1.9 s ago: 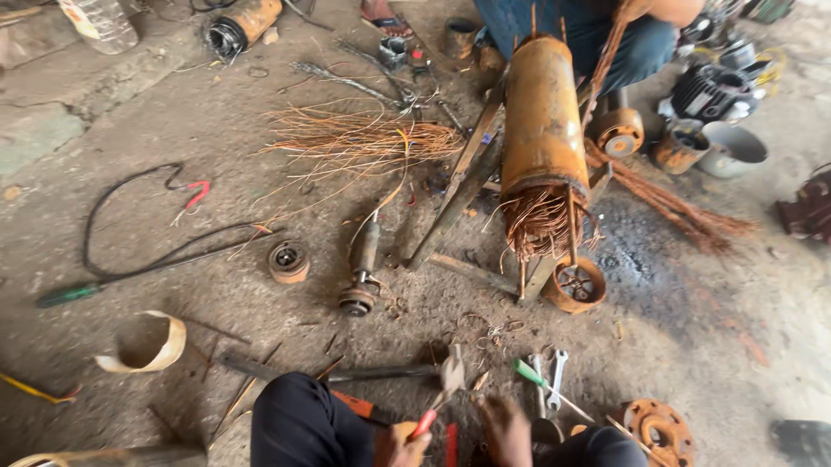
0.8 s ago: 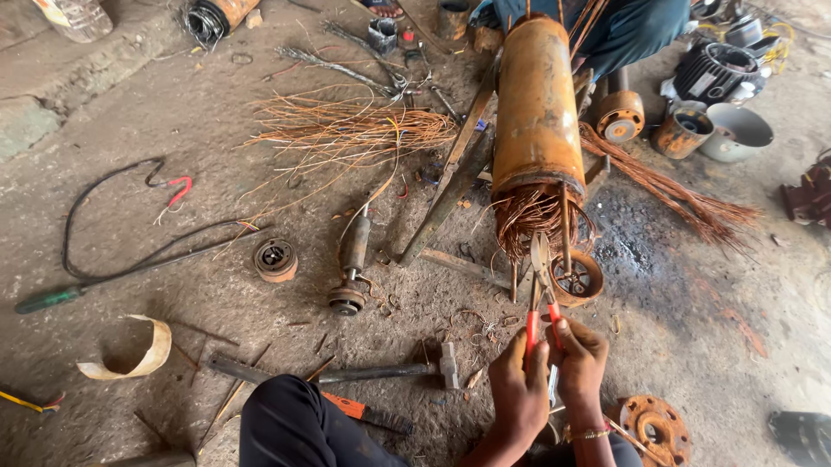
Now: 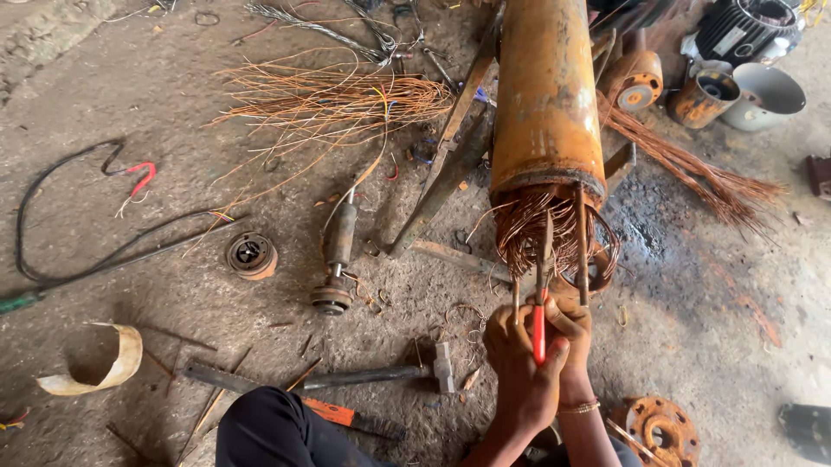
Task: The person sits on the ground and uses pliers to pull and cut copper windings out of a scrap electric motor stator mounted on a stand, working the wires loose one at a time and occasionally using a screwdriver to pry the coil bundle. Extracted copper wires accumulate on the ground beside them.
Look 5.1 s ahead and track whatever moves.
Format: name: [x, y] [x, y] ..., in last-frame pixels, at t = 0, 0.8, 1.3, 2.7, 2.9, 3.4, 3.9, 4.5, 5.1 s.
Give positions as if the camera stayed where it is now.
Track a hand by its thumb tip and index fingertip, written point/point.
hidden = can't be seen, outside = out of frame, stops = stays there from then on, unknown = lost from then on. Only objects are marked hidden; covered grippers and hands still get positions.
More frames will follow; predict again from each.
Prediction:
red-handled pliers: [541, 298] [569, 304] [565, 286] [553, 276] [545, 273] [555, 280] [543, 263] [549, 268] [536, 266]
left hand: [567, 344]/[524, 305] [607, 303]/[581, 301] [591, 277]/[572, 278] [564, 286]/[553, 290] [555, 279]/[550, 284] [569, 288]/[564, 296] [544, 258]/[542, 264] [550, 253]/[550, 269] [560, 284]/[563, 308]
right hand: [555, 304]/[540, 308] [576, 314]/[563, 294] [557, 377]/[561, 317] [563, 328]/[547, 301] [559, 280]/[543, 271] [561, 365]/[543, 299] [534, 340]/[538, 284] [560, 319]/[540, 289] [539, 278]/[529, 273]

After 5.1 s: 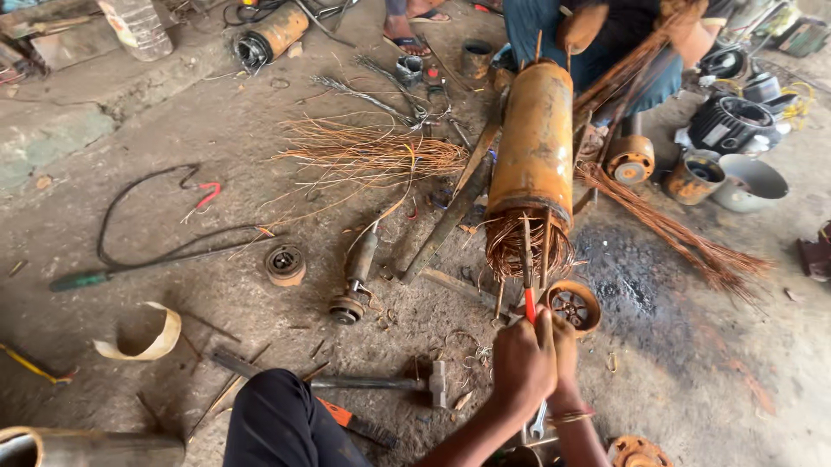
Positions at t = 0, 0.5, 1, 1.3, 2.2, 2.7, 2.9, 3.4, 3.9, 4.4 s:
red-handled pliers: [530, 301] [531, 292] [528, 291] [534, 289] [528, 295] [534, 317] [531, 365] [503, 405] [489, 414] [488, 431]
left hand: [545, 312]/[549, 336] [546, 296]/[530, 321] [543, 297]/[523, 317] [551, 295]/[535, 319] [539, 300]/[521, 318] [549, 319]/[526, 344] [548, 327]/[514, 356] [509, 249]/[519, 215] [508, 266]/[504, 249] [512, 299]/[511, 252]
right hand: [533, 315]/[525, 312] [518, 362]/[513, 315] [521, 342]/[519, 308] [528, 345]/[521, 309] [522, 334]/[520, 319] [528, 360]/[522, 338] [518, 418]/[511, 383] [482, 455]/[478, 412] [473, 459]/[468, 427] outside/[470, 452]

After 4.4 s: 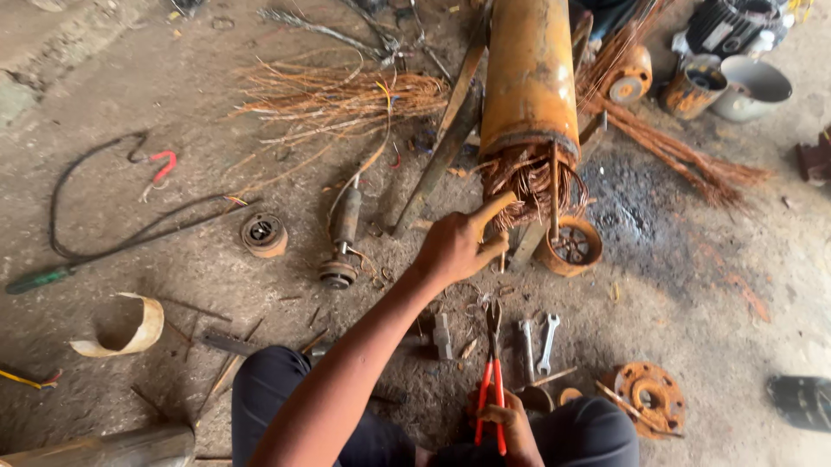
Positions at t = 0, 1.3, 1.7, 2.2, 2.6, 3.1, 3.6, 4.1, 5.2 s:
red-handled pliers: [492, 370] [507, 354] [498, 359] [496, 361] [497, 362] [498, 365] [500, 369] stops
left hand: [508, 242]/[504, 191] [482, 216]/[488, 169] [468, 207]/[484, 154] [509, 250]/[505, 216] [533, 228]/[543, 191] [512, 238]/[508, 201] [477, 183]/[468, 183] [479, 174]/[452, 192] [485, 196]/[479, 214]
right hand: [485, 411]/[477, 391] [496, 378]/[486, 372] [492, 373]/[480, 376] [488, 375]/[476, 378] [490, 374]/[477, 378] [490, 374]/[478, 380] [491, 379]/[480, 381] [494, 380]/[480, 388] [487, 383]/[475, 382]

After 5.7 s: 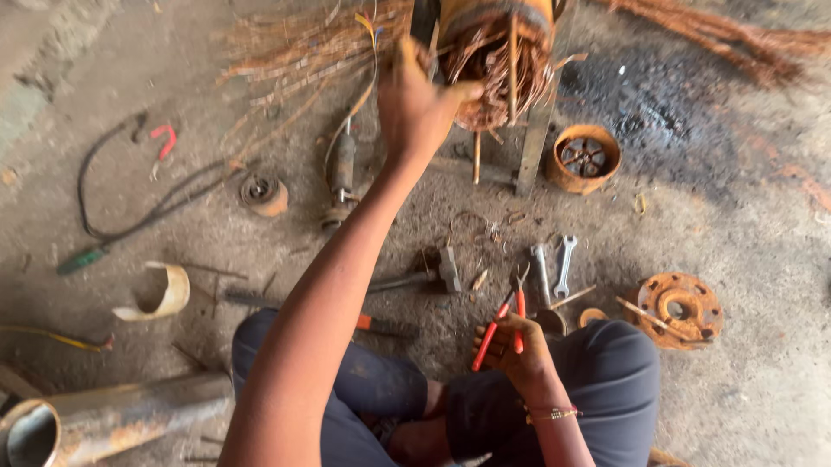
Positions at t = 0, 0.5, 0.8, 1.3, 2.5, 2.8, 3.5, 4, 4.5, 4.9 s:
red-handled pliers: [512, 306] [500, 312] [497, 320] [490, 321] [485, 318] [477, 324] [472, 325] [507, 308] [504, 297] [506, 290]
left hand: [480, 82]/[429, 64] [491, 96]/[466, 67] [493, 107]/[481, 97] unknown
right hand: [506, 321]/[496, 321] [500, 332]/[490, 335] [493, 339]/[482, 339] [484, 341]/[474, 346] [471, 337]/[463, 345] [464, 342]/[458, 350] [461, 345]/[455, 352] [493, 323]/[491, 329] [493, 308]/[489, 313] [495, 294]/[489, 299]

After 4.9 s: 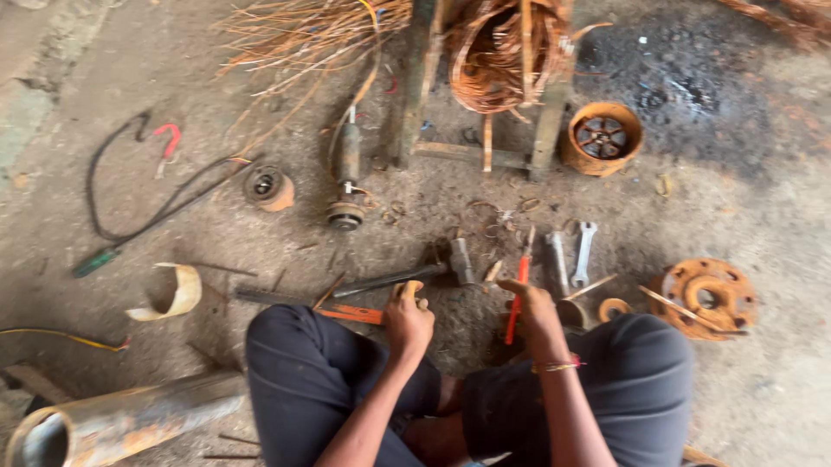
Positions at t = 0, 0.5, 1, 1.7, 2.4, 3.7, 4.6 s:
red-handled pliers: [522, 279] [508, 284] [481, 275] stops
green-handled screwdriver: [575, 294] [575, 294] [575, 294] [522, 282] [365, 159] [376, 82] [435, 80]
left hand: [417, 301]/[418, 287] [429, 303]/[431, 297] [434, 290]/[430, 285] [470, 316]/[435, 281] [376, 184]/[355, 168] [345, 83]/[322, 98] [393, 74]/[382, 77]
right hand: [510, 284]/[504, 288] [488, 286]/[495, 294] [521, 283]/[538, 282] [555, 235]/[550, 222] [502, 257]/[505, 249] [478, 240]/[479, 237] [489, 238]/[491, 232]

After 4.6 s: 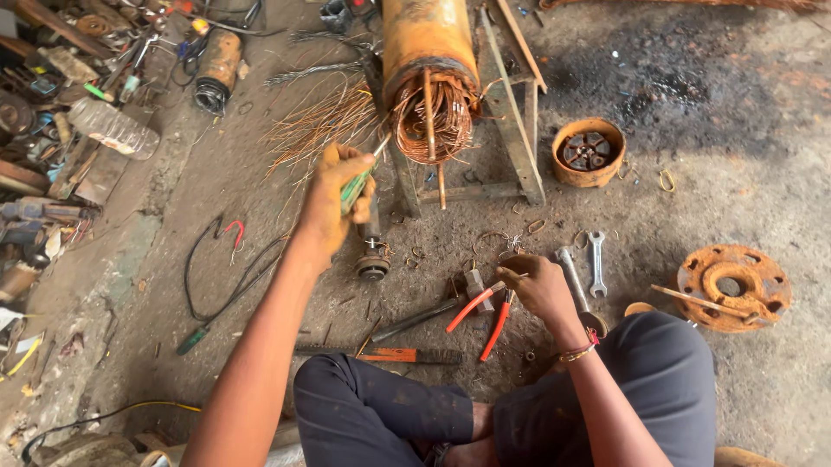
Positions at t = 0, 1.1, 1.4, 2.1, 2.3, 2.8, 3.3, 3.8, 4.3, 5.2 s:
red-handled pliers: [495, 302] [495, 304] [499, 301] [500, 300] [498, 301] [500, 299] [509, 295] [513, 296] [511, 300] [494, 300]
green-handled screwdriver: [370, 161] [409, 169] [411, 233] [407, 242] [392, 235] [383, 229] [396, 210] [400, 186] [416, 204] [482, 202]
left hand: [366, 156]/[361, 158] [428, 192]/[431, 211] [422, 263]/[429, 270] [394, 271]/[406, 264] [382, 269]/[396, 262] [371, 259]/[384, 254] [390, 226]/[399, 236] [411, 185]/[395, 216] [413, 209]/[413, 223] [518, 224]/[509, 240]
right hand: [500, 268]/[503, 261] [492, 303]/[496, 296] [509, 298]/[515, 291] [505, 302]/[509, 296] [507, 301]/[513, 295] [511, 297]/[520, 293] [525, 291]/[529, 282] [530, 298]/[531, 291] [518, 308]/[518, 299] [509, 309]/[509, 300]

